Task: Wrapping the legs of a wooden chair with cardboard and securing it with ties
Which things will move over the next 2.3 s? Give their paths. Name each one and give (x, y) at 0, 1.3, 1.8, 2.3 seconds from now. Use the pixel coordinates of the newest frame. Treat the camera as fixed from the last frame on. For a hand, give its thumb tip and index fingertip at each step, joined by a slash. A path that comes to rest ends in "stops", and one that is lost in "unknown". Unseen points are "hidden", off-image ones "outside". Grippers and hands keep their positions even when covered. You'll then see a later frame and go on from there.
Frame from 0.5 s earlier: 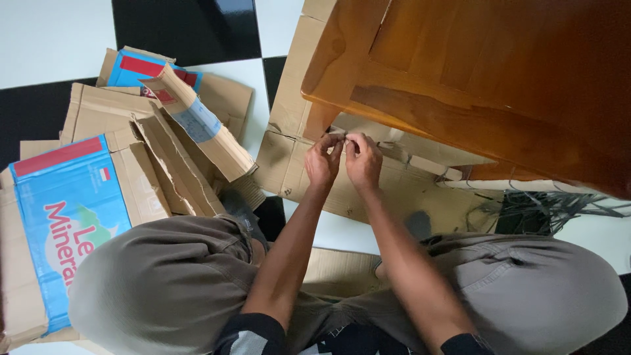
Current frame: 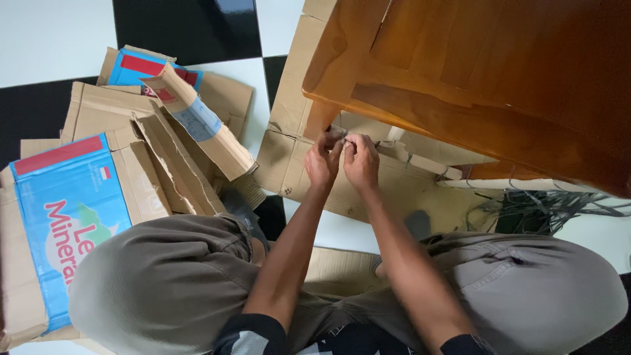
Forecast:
left hand: (342, 143)/(338, 139) (329, 138)/(330, 141) (327, 141)/(327, 141) (324, 140)/(324, 139)
right hand: (348, 144)/(346, 140) (357, 143)/(357, 141) (346, 152)/(348, 152) (355, 151)/(358, 150)

